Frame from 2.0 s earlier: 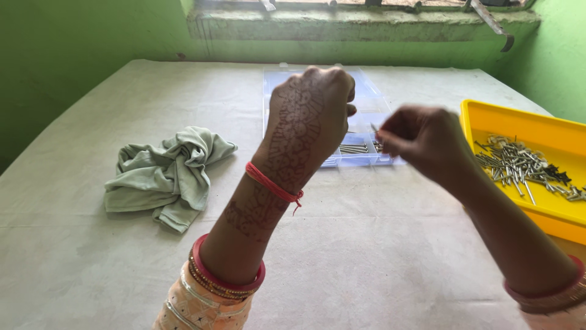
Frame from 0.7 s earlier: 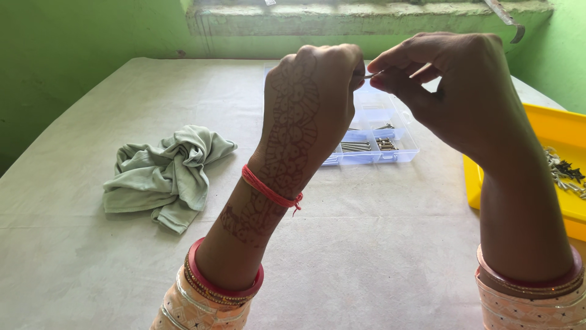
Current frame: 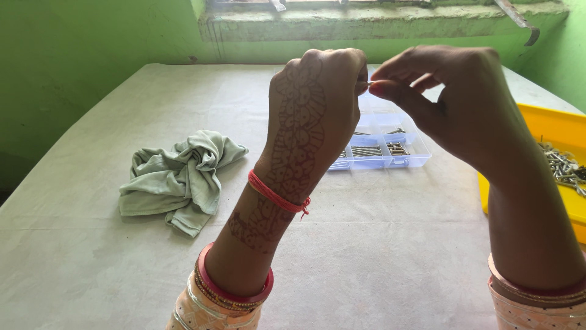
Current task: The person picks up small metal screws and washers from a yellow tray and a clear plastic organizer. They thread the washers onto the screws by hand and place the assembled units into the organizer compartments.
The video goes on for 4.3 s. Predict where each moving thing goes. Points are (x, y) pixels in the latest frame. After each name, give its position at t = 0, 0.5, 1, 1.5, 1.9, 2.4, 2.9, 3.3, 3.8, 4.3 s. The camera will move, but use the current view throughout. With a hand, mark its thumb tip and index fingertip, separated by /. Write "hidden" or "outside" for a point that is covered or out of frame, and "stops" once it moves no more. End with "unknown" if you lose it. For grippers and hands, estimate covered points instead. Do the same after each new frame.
thin silver screw: (369, 83) (368, 86) (366, 81) (376, 77) (377, 74) (380, 79) (354, 108) (335, 130) hidden hidden
left hand: (360, 67)/(354, 72) (355, 65)/(352, 80) (359, 65)/(350, 66) (372, 60)/(362, 72) (379, 65)/(368, 71) (385, 71)/(367, 78) (356, 90)/(344, 95) (311, 133)/(310, 130) (308, 126)/(312, 120) (312, 131)/(317, 123)
right hand: (379, 88)/(378, 81) (376, 97)/(371, 89) (382, 90)/(379, 83) (381, 79)/(380, 72) (383, 79)/(380, 72) (386, 73)/(383, 67) (361, 105)/(360, 106) (342, 128)/(341, 128) (343, 133)/(337, 135) (353, 123)/(335, 137)

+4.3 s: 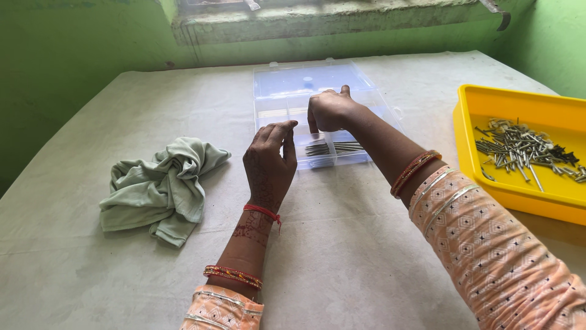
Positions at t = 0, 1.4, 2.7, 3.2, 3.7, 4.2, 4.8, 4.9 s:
thin silver screw: hidden hidden hidden (516, 136) (395, 101) (298, 115) (312, 58) (319, 36)
thin silver screw: hidden hidden hidden hidden (403, 111) (298, 135) (330, 66) (338, 56)
left hand: (289, 132)/(293, 124) (285, 131)/(287, 113) (288, 131)/(285, 107) (288, 132)/(286, 109) (299, 132)/(301, 118) (292, 125)/(289, 108) (330, 66)/(322, 70) (335, 54)/(324, 63)
right hand: (332, 120)/(315, 135) (501, 143)/(517, 144) (527, 143)/(519, 137) (525, 137)/(522, 129) (416, 95)/(409, 87) (305, 113)/(302, 105) (338, 54)/(338, 49) (345, 52)/(345, 45)

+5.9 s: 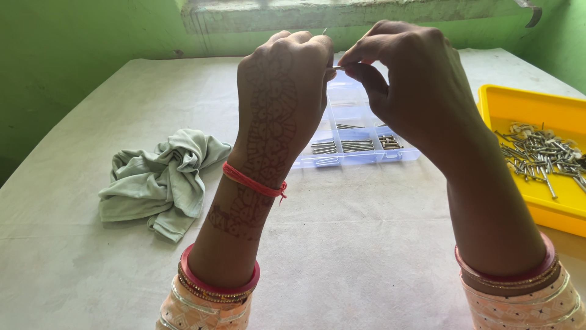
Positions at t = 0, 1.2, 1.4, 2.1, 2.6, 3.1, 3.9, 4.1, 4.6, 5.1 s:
thin silver screw: (324, 32) (326, 29) (326, 28) (324, 32) (326, 28) (326, 19) (322, 13) (324, 22) hidden hidden
thin silver screw: (337, 69) (339, 65) (337, 65) (338, 66) (341, 61) (346, 54) (340, 54) (338, 63) stops
left hand: (336, 52)/(320, 67) (337, 50)/(323, 56) (342, 50)/(322, 61) (340, 53)/(321, 63) (331, 48)/(322, 58) (335, 42)/(322, 48) (343, 44)/(318, 50) (341, 49)/(318, 59) (333, 48)/(318, 57) (343, 56)/(317, 54)
right hand: (347, 68)/(343, 61) (341, 66)/(344, 59) (346, 65)/(344, 63) (351, 65)/(351, 62) (349, 62)/(350, 54) (351, 61)/(345, 52) (354, 52)/(345, 47) (345, 66)/(341, 57) (349, 58)/(341, 60) (343, 62)/(337, 60)

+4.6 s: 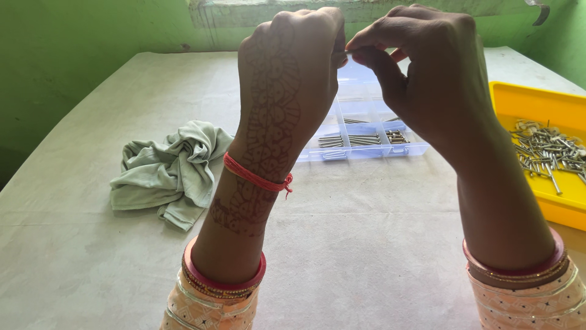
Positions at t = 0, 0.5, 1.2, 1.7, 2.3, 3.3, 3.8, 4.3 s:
crumpled pale green cloth: (170, 173) (170, 173) (173, 169) (128, 178) (236, 145) stops
thin silver screw: hidden hidden hidden hidden (317, 88) (313, 93) (312, 97) (311, 99)
thin silver screw: (348, 52) (348, 54) (307, 99) (311, 106) (321, 104) (322, 106) (320, 109) (318, 111)
left hand: (344, 35)/(329, 44) (354, 44)/(328, 41) (243, 107)/(243, 105) (203, 102)/(206, 99) (315, 102)/(322, 98) (317, 105)/(315, 105) (316, 106)/(313, 110) (316, 111)/(307, 111)
right hand: (361, 45)/(353, 47) (355, 49)/(348, 47) (314, 96)/(314, 100) (315, 107)/(315, 107) (323, 107)/(322, 103) (330, 105)/(326, 104) (326, 110)/(324, 108) (325, 113)/(322, 109)

